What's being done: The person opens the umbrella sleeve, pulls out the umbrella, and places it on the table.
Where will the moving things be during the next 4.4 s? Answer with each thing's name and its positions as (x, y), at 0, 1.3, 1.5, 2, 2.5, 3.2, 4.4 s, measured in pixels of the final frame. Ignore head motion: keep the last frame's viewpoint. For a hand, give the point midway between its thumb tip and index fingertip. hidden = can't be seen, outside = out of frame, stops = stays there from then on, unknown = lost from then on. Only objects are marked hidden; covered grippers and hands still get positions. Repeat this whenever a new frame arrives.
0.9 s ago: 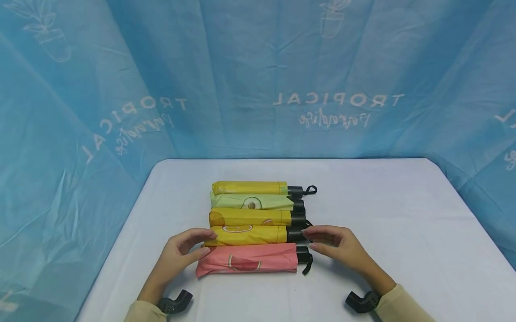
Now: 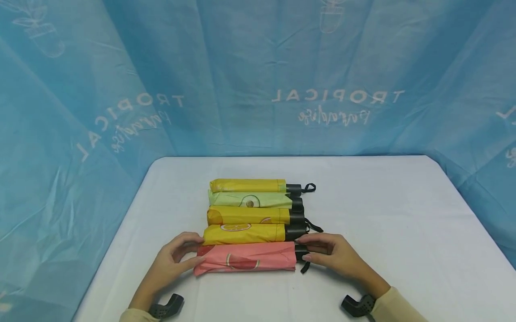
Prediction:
black and pink folded umbrella: (302, 253) (302, 255) (303, 255) (304, 256) (307, 256) (318, 256) (358, 258)
left hand: (199, 247) (207, 263) stops
right hand: (297, 248) (292, 254) (292, 255) (292, 254) (302, 253) (329, 252) (397, 255)

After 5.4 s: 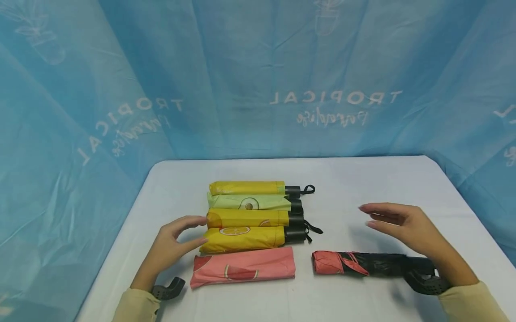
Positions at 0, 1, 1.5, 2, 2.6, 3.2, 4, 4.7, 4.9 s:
yellow sleeve with large orange slice: (244, 239) (243, 240) (243, 238) (241, 233) (242, 232) (240, 232) (246, 233) (249, 236) (253, 233)
black and green folded umbrella: (294, 235) (295, 236) (296, 236) (301, 229) (303, 226) (310, 228) (321, 229) (328, 230) (331, 227)
left hand: (202, 229) (213, 241) (215, 240) (210, 234) (216, 234) (213, 233) stops
right hand: (359, 215) (287, 235) (287, 236) (291, 229) (298, 223) (317, 223) (333, 222) (339, 224) (343, 221)

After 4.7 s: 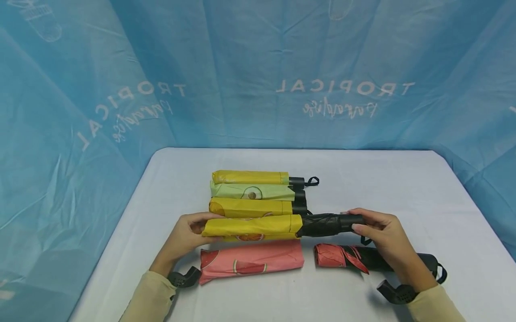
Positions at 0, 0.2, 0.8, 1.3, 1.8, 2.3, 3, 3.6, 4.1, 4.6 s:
yellow sleeve with large orange slice: (252, 227) (256, 223) (263, 222) (252, 217) (254, 218) (254, 221) (245, 227) (238, 227) (239, 233) (243, 237)
black and green folded umbrella: (331, 224) (334, 217) (340, 210) (342, 200) (353, 197) (360, 204) (351, 214) (371, 220) (364, 232) (354, 242)
left hand: (217, 228) (215, 226) (214, 226) (206, 220) (206, 222) (215, 219) (218, 223) (212, 222) (217, 224) (210, 217)
right hand: (343, 218) (348, 216) (353, 214) (368, 209) (390, 213) (387, 215) (384, 215) (408, 215) (399, 224) (399, 228)

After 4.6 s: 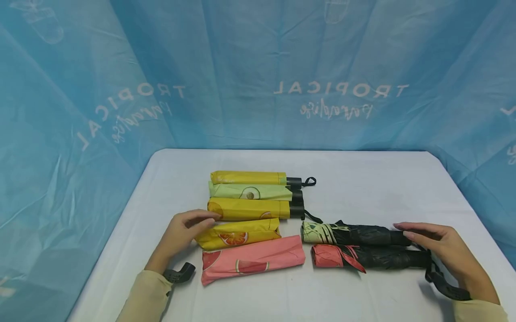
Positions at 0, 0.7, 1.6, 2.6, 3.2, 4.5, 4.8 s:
yellow sleeve with small orange prints: (248, 208) (248, 208) (248, 213) (248, 206) (257, 203) (248, 203) (244, 202)
black and orange folded umbrella: (297, 209) (297, 209) (298, 212) (303, 199) (315, 196) (322, 199) (325, 198)
left hand: (209, 217) (207, 192) (223, 212) (225, 204) (232, 202) (224, 200) (220, 199)
right hand: (394, 227) (335, 181) (285, 210) (291, 201) (303, 195) (332, 194) (340, 193)

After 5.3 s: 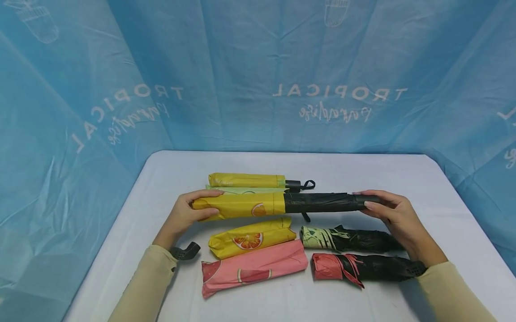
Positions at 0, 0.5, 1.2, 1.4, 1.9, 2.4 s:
yellow sleeve with small orange prints: (239, 206) (241, 206) (247, 216) (250, 217) stops
black and orange folded umbrella: (331, 202) (343, 207) (356, 220) (356, 225) stops
left hand: (214, 201) (214, 202) (224, 212) (227, 218) (227, 218) (203, 190)
right hand: (357, 198) (377, 203) (387, 217) (386, 219) (382, 221) (353, 194)

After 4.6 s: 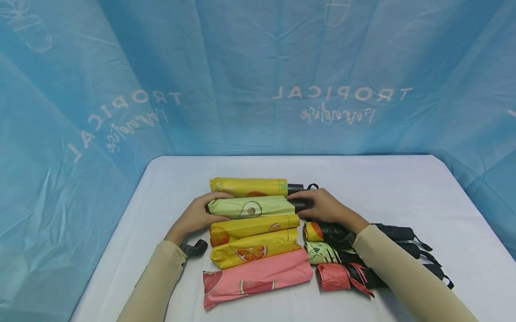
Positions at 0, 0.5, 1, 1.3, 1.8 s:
green avocado sleeve: (251, 207) (249, 206) (248, 199) (249, 198) (244, 196)
black and yellow folded umbrella: (301, 205) (300, 203) (302, 195) (305, 193) (304, 190)
left hand: (226, 207) (224, 206) (219, 200) stops
right hand: (286, 207) (286, 205) (290, 196) (294, 193) (299, 187)

